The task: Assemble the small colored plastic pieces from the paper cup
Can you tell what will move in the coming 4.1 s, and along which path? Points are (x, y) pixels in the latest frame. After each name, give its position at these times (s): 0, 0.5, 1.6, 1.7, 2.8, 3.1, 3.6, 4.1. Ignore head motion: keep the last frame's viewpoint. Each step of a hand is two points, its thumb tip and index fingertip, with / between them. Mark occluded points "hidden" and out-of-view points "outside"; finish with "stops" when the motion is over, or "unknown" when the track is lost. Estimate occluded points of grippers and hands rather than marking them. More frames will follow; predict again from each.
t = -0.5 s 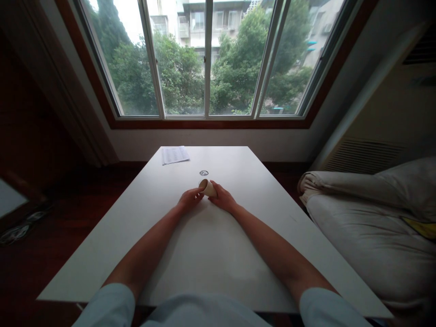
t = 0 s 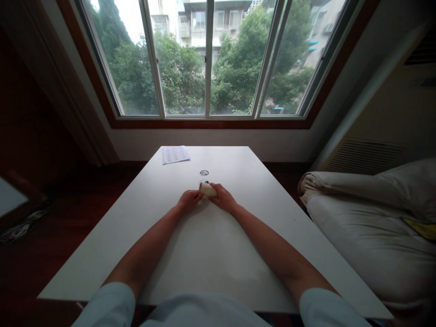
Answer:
left hand: (204, 195)/(201, 200) (195, 187)/(196, 190) (200, 185)/(204, 185) (200, 185)/(205, 186) (200, 186)/(205, 189) (202, 187)/(206, 189) stops
right hand: (212, 199)/(210, 184) (211, 201)/(208, 187) (208, 201)/(208, 193) (209, 200)/(209, 193) (212, 195)/(211, 187) (212, 194)/(211, 186) (211, 194)/(212, 183) (211, 195)/(212, 182)

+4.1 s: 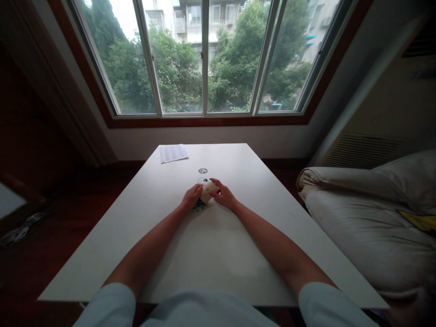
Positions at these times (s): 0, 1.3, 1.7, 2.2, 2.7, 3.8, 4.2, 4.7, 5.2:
brown paper cup: (208, 191) (208, 191) (208, 192) (208, 192) (208, 192) (212, 186) (211, 182) (198, 184) (196, 184)
left hand: (203, 187)/(205, 188) (201, 187)/(205, 188) (201, 187)/(206, 188) (202, 187)/(206, 189) (202, 186)/(207, 188) (202, 188)/(206, 187) (201, 189)/(202, 179) (191, 183)/(191, 175) (195, 184)/(193, 175)
right hand: (210, 193)/(210, 180) (210, 193)/(210, 178) (210, 192)/(210, 179) (209, 193)/(208, 179) (209, 193)/(209, 179) (213, 187)/(217, 175) (212, 188)/(218, 173) (212, 189)/(214, 176) (212, 189)/(212, 178)

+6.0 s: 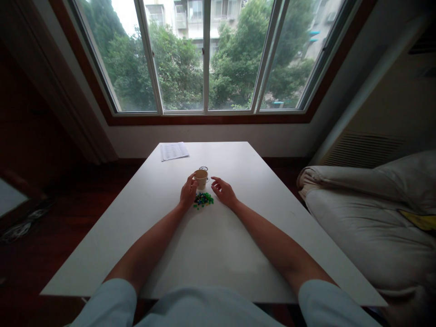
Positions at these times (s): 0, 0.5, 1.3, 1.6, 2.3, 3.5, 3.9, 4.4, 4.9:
left hand: (196, 182)/(196, 174) (196, 183)/(195, 176) (198, 187)/(199, 192) (199, 187)/(199, 192) (203, 191)/(202, 191) (204, 200)/(201, 192) (201, 200)/(201, 190) (195, 202)/(196, 192) (197, 200)/(198, 191)
right hand: (213, 187)/(211, 178) (213, 188)/(210, 184) (206, 203)/(206, 193) (204, 207)/(205, 194) (208, 199)/(212, 194) (211, 200)/(209, 192) stops

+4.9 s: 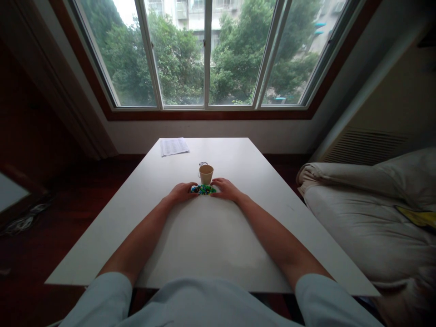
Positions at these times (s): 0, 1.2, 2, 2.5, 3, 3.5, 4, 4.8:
left hand: (197, 194)/(198, 186) (200, 194)/(200, 184) (193, 187)/(197, 186) (193, 188)/(194, 186) (195, 191)/(198, 185) (190, 189)/(190, 189) (194, 190)/(195, 187) (195, 192)/(198, 187)
right hand: (212, 196)/(210, 186) (211, 191)/(210, 187) (208, 193)/(207, 186) (209, 192)/(208, 186) (216, 185)/(218, 187) (217, 190)/(218, 192) (215, 189)/(217, 190) (216, 186)/(215, 187)

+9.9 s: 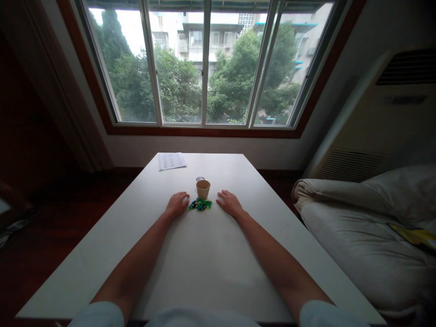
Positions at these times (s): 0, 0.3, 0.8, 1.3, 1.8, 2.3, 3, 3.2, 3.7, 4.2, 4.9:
left hand: (188, 201)/(189, 197) (187, 200)/(189, 197) (187, 198)/(189, 197) (188, 198)/(189, 193) (189, 198)/(189, 193) (190, 199)/(190, 192) (189, 200)/(192, 197) (189, 201)/(192, 197) (192, 199)/(196, 200) (198, 204)/(201, 204) (197, 205)/(199, 206)
right hand: (217, 201)/(218, 194) (218, 201)/(218, 194) (218, 201)/(218, 194) (218, 200)/(217, 194) (215, 198)/(215, 191) (214, 199)/(214, 192) (215, 201)/(213, 196) (214, 201)/(211, 198) (214, 202)/(211, 202) stops

